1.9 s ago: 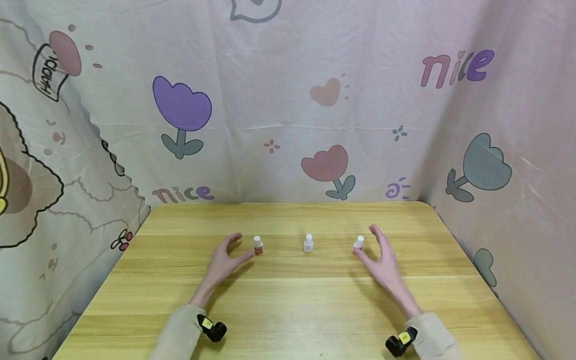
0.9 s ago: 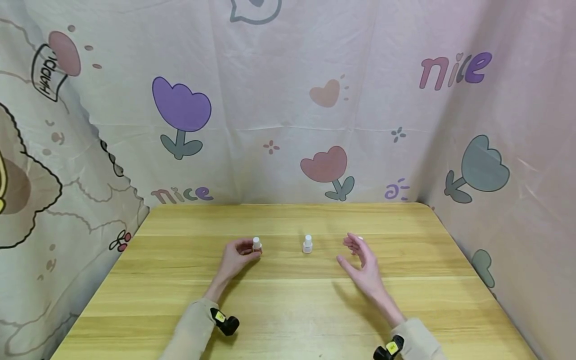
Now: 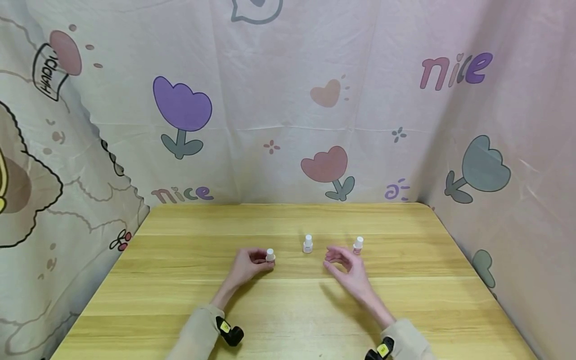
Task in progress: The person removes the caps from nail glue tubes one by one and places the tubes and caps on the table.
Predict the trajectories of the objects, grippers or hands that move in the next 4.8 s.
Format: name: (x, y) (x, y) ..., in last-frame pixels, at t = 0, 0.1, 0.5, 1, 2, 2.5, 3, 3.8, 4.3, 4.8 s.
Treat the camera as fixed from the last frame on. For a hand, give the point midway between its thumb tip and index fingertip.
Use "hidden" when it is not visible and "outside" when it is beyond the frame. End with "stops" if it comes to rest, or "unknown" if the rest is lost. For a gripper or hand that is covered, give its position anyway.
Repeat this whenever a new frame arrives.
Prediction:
small nail glue bottle with white cap: (270, 257) (272, 259) (279, 265) (286, 270) (294, 276) stops
left hand: (266, 264) (268, 267) (275, 273) (282, 279) (291, 284) stops
right hand: (322, 260) (319, 261) (312, 264) (302, 271) (289, 277) stops

